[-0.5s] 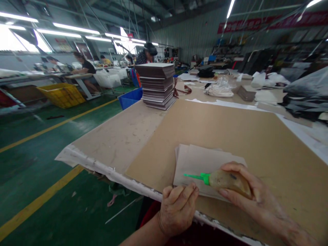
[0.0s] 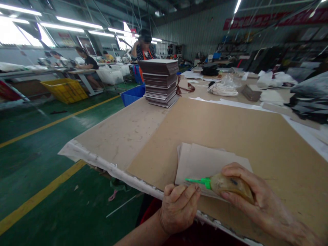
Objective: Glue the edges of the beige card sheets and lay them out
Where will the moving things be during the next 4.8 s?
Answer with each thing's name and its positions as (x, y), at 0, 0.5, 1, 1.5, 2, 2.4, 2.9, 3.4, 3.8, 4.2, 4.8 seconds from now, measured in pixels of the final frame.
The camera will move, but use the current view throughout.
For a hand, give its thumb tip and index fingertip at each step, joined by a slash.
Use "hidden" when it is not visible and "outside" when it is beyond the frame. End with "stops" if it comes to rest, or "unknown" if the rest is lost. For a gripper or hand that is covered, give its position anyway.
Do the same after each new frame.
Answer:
glue bottle with green nozzle: (230, 186) (228, 182) (228, 180) (227, 182) (226, 180) (225, 177) (221, 160) (219, 148) (218, 143) (240, 144) (276, 154)
right hand: (225, 187)/(222, 178) (222, 186)/(218, 179) (225, 183)/(219, 175) (225, 183)/(218, 175) (223, 182)/(216, 178) (219, 177)/(214, 174) (215, 162)/(213, 159) (213, 148)/(213, 146) (214, 144)/(213, 141) (234, 146)/(234, 143) (268, 156)/(269, 152)

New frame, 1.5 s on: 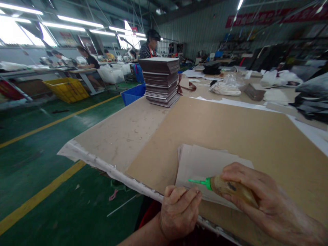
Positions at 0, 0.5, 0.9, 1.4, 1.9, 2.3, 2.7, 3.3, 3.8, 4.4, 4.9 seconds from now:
glue bottle with green nozzle: (231, 188) (230, 187) (228, 182) (224, 164) (221, 151) (220, 145) (244, 147) (283, 157) (306, 174) outside (304, 176)
left hand: (195, 203)/(203, 196) (196, 204)/(203, 196) (197, 204)/(203, 196) (196, 203)/(203, 195) (196, 202)/(202, 195) (194, 202)/(201, 194) (195, 201)/(201, 194) (193, 198)/(201, 193) (195, 196)/(202, 194) stops
right hand: (229, 190)/(221, 181) (226, 188)/(219, 184) (222, 182)/(216, 179) (217, 166)/(215, 162) (215, 151)/(216, 149) (216, 147)/(216, 143) (238, 149)/(237, 145) (274, 159)/(275, 155) (291, 173)/(290, 166) outside (293, 176)/(292, 169)

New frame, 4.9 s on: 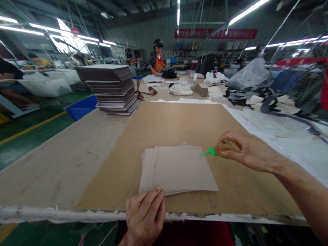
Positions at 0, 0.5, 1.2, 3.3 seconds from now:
glue bottle with green nozzle: (225, 148) (239, 164) (257, 188) hidden
left hand: (160, 197)/(165, 193) (160, 196)/(165, 192) (160, 196)/(165, 192) (212, 188)/(208, 182)
right hand: (220, 151)/(220, 145) (232, 166)/(230, 158) (249, 191)/(242, 183) unknown

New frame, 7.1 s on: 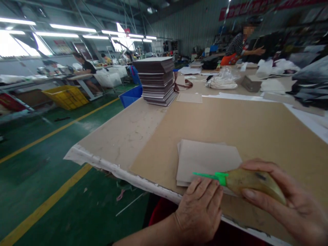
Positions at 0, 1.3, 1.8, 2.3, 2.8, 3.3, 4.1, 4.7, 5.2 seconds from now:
glue bottle with green nozzle: hidden (210, 167) (200, 140) (200, 132) (201, 131) (219, 131) (257, 137) (270, 141) (277, 150)
left hand: (224, 214)/(224, 190) (222, 211)/(222, 189) (221, 210)/(221, 189) (221, 208)/(221, 189) (220, 207)/(220, 188) (218, 206)/(221, 188) stops

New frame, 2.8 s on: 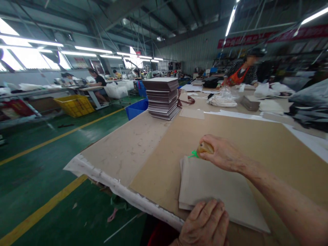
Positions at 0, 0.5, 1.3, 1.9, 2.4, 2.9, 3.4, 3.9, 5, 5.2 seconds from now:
glue bottle with green nozzle: (205, 149) (223, 150) (261, 159) (274, 164) (283, 175) (291, 177) (318, 210) outside (275, 226) (233, 202)
left hand: (227, 239)/(227, 215) (225, 237)/(227, 214) (225, 236)/(228, 214) (225, 235)/(229, 214) (223, 235)/(229, 213) (223, 236)/(229, 213) (224, 236)/(230, 213) (225, 236)/(229, 213) (174, 206)/(179, 198) (176, 206)/(181, 200)
right hand: (201, 153)/(201, 148) (220, 155)/(222, 151) (254, 161)/(255, 157) (267, 167)/(267, 162) (278, 180)/(274, 173) (281, 182)/(278, 174) (303, 211)/(295, 200) (317, 227)/(305, 213) (275, 217)/(259, 201) (227, 205)/(223, 193)

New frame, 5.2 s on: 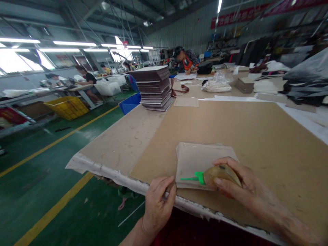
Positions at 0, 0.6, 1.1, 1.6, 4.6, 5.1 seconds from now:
glue bottle with green nozzle: (221, 176) (216, 174) (216, 174) (255, 168) hidden (266, 162)
beige card sheet: (208, 164) (208, 164) (208, 164) (208, 164) hidden (186, 110)
left hand: (173, 186)/(176, 181) (173, 185)/(177, 183) (173, 185)/(176, 183) (172, 181)/(177, 174) unknown
right hand: (215, 179)/(214, 170) (209, 171)/(209, 166) (211, 172)/(208, 166) (250, 161)/(247, 154) unknown

